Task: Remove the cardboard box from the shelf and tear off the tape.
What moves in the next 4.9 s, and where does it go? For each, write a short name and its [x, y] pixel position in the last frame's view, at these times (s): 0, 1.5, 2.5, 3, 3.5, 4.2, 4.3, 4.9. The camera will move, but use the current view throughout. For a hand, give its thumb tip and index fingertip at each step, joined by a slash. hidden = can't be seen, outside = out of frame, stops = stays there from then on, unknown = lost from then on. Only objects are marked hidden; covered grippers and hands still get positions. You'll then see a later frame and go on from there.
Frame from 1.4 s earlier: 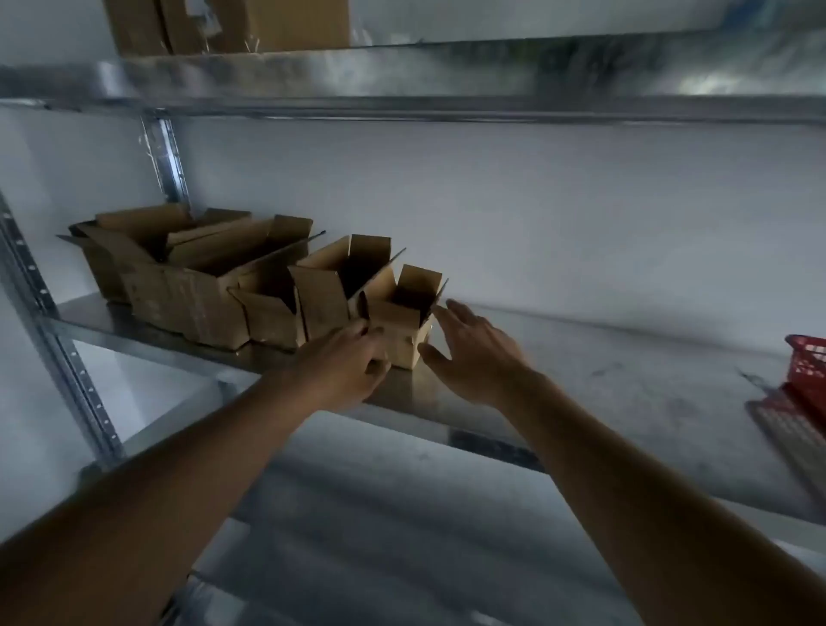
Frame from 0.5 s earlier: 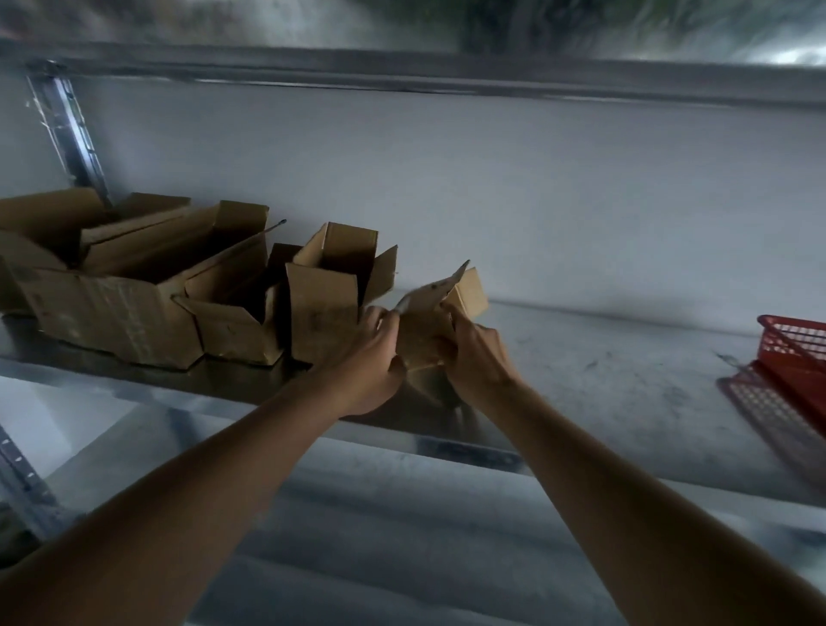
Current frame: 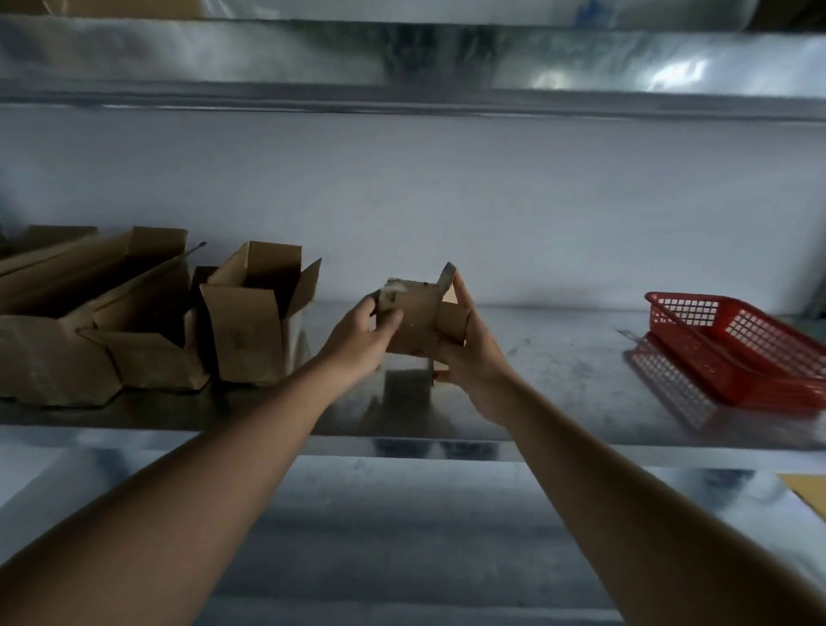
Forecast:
small cardboard box: [419, 318] [569, 394] [569, 396] [572, 397] [568, 395] stops
left hand: [400, 306]/[393, 295] [572, 393]/[577, 349] [565, 395]/[576, 356] [574, 401]/[573, 350] [581, 400]/[578, 356] [588, 393]/[580, 352] stops
right hand: [433, 346]/[454, 275] [615, 379]/[602, 374] [604, 375]/[603, 381] [601, 369]/[604, 373] [603, 369]/[596, 370] [603, 399]/[601, 372] [610, 389]/[607, 367] [619, 382]/[609, 383]

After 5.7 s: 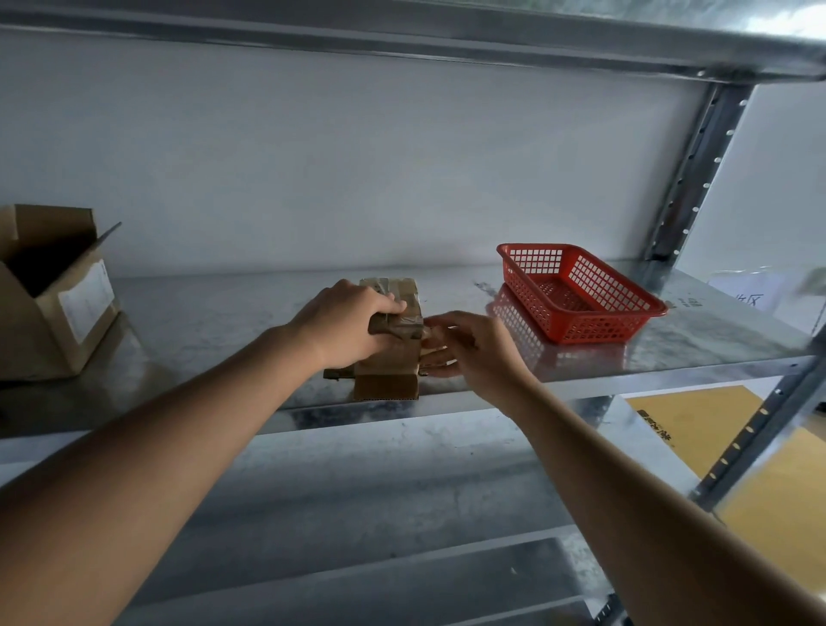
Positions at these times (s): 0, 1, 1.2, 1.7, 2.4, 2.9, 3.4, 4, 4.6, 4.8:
small cardboard box: [390, 346] [397, 345] [405, 346] stops
left hand: [398, 339]/[404, 297] [414, 341]/[414, 299] [420, 327]/[418, 304] [428, 322]/[417, 316] [411, 306]/[424, 297] [415, 305]/[425, 298] [409, 306]/[424, 296] [407, 308]/[425, 301] [416, 305]/[427, 296] [414, 307]/[426, 296]
right hand: [437, 335]/[426, 324] [428, 315]/[435, 307] [434, 314]/[439, 317] [456, 312]/[451, 310] [450, 320]/[449, 305] [451, 316]/[444, 316] [449, 305]/[462, 276] [452, 313]/[438, 316] [432, 308]/[437, 309] [428, 308]/[430, 314]

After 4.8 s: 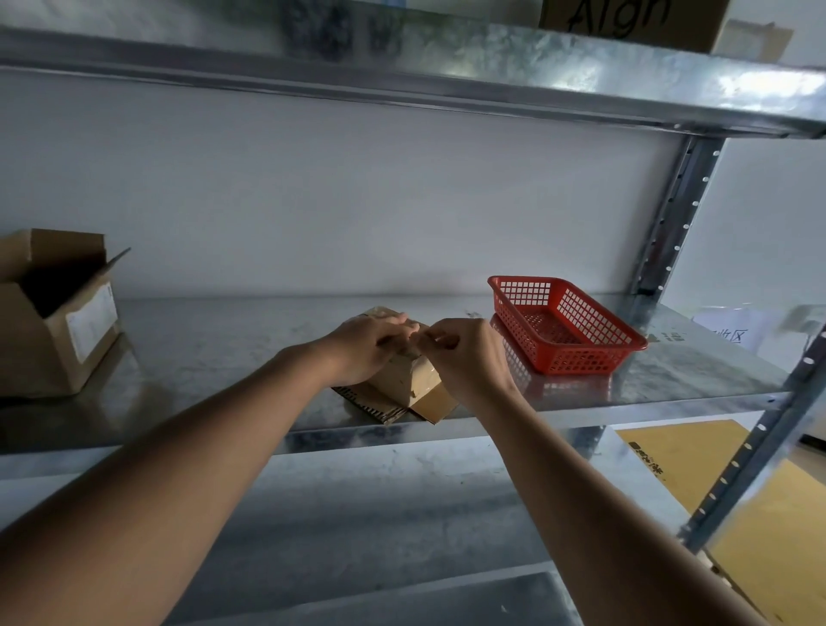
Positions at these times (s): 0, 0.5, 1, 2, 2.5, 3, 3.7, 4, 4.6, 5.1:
small cardboard box: [400, 373] [400, 374] [405, 370] [437, 365] [469, 353] [489, 349] [488, 348] [469, 348] [412, 351] [391, 350]
crumpled scrap of tape: hidden hidden hidden [466, 324] [501, 317] [522, 323] [549, 332] [560, 336] stops
left hand: [404, 335]/[417, 325] [403, 332]/[415, 323] [403, 332]/[416, 323] [452, 361]/[454, 324] [471, 339]/[485, 319] [500, 335]/[508, 317] [521, 332]/[503, 318] [475, 340]/[477, 316] [393, 317]/[413, 315] [389, 319]/[414, 310]
right hand: [417, 337]/[420, 343] [415, 348]/[416, 351] [432, 336]/[435, 338] [465, 309]/[467, 302] [528, 296]/[522, 293] [555, 316]/[542, 310] [531, 306]/[509, 291] [512, 314]/[485, 287] [439, 321]/[426, 317] [418, 326]/[418, 324]

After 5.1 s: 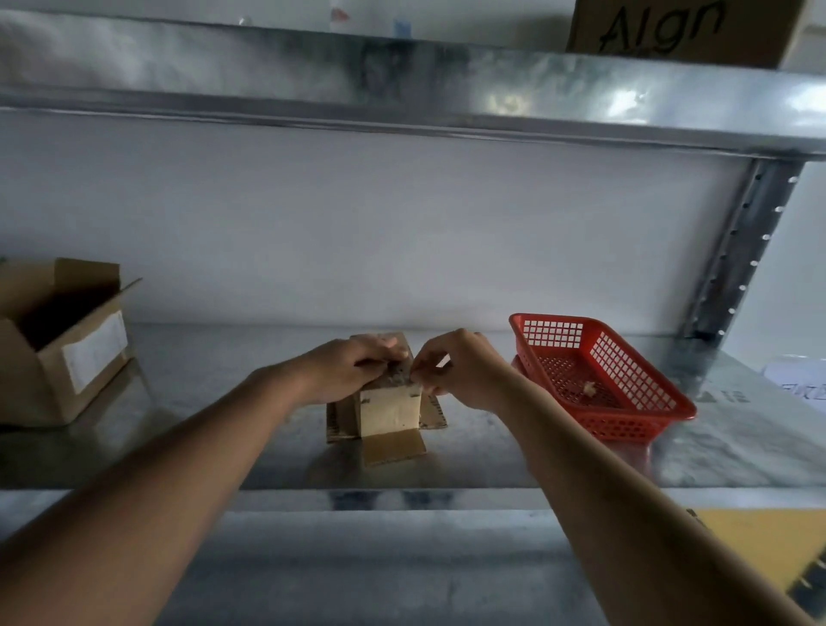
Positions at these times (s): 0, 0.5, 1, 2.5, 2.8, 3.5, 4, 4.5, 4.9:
left hand: [387, 364]/[414, 356] [383, 362]/[408, 356] [381, 365]/[406, 351] [388, 359]/[408, 351] [395, 360]/[411, 351] [409, 362]/[419, 353] [407, 362]/[418, 353] stops
right hand: [415, 375]/[416, 373] [423, 366]/[421, 376] [427, 373]/[412, 372] [420, 381]/[418, 369] [427, 377]/[424, 372] [436, 371]/[431, 346] [422, 361]/[429, 364] [430, 366]/[421, 373] [411, 369]/[426, 343]

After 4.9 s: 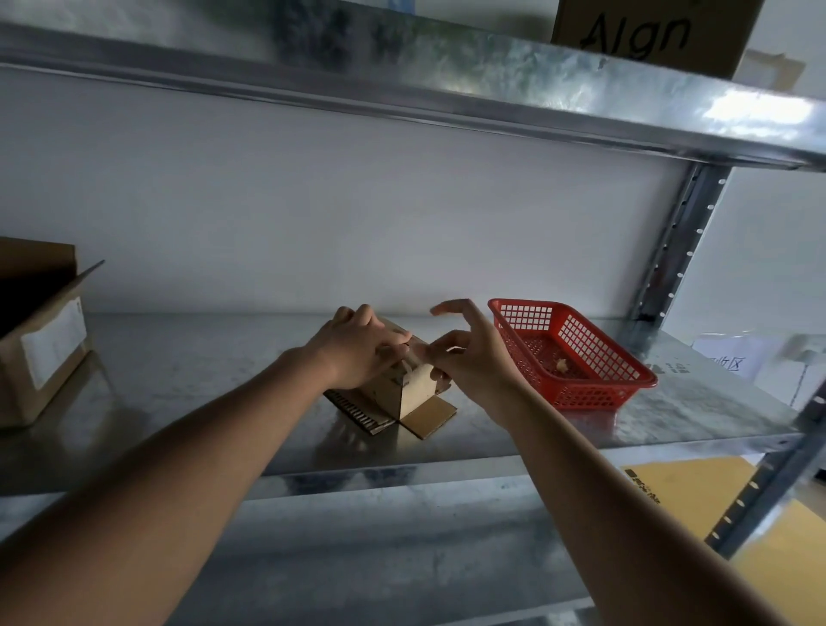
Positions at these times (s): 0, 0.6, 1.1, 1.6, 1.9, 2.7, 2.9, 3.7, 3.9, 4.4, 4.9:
small cardboard box: [398, 383] [396, 386] [396, 382] [397, 373] [398, 374] [401, 370] [400, 369] [407, 369] [419, 368] [462, 364] [464, 363]
left hand: [402, 346]/[410, 338] [406, 342]/[414, 344] [413, 338]/[412, 329] [403, 346]/[420, 338] [404, 349]/[421, 336] [415, 341]/[427, 329] [416, 342]/[424, 334] [417, 349]/[424, 328] [432, 347]/[434, 327] [475, 347]/[476, 325] [475, 346]/[478, 326]
right hand: [416, 349]/[429, 324] [397, 371]/[402, 361] [415, 363]/[419, 363] [418, 356]/[429, 339] [443, 345]/[437, 345] [442, 345]/[439, 332] [426, 347]/[427, 337] [453, 333]/[450, 321] [460, 334]/[464, 323] [548, 328]/[537, 330] [543, 345]/[542, 341]

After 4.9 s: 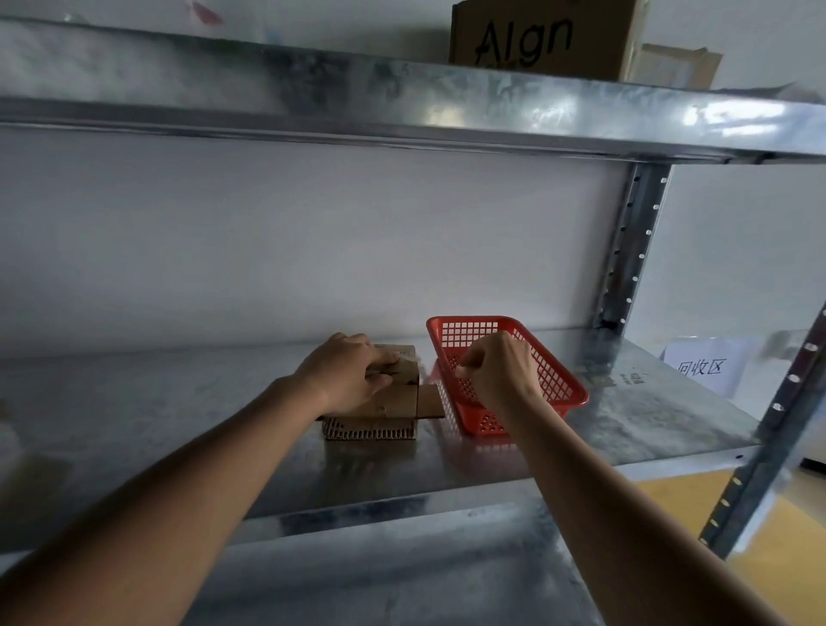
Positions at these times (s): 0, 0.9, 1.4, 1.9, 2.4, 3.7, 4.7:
small cardboard box: [382, 391] [382, 393] [381, 393] [383, 406] [359, 417] [357, 425] [331, 428]
left hand: [391, 372]/[399, 350] [390, 374]/[398, 352] [390, 375]/[398, 351] [392, 390]/[393, 374] [385, 407]/[374, 380] [346, 419]/[362, 397] [343, 398]/[326, 392]
right hand: [466, 366]/[466, 362] [480, 365]/[478, 362] [472, 359]/[469, 355] [426, 361]/[415, 352] [401, 387]/[392, 375] [374, 390]/[373, 375] [359, 365]/[363, 366]

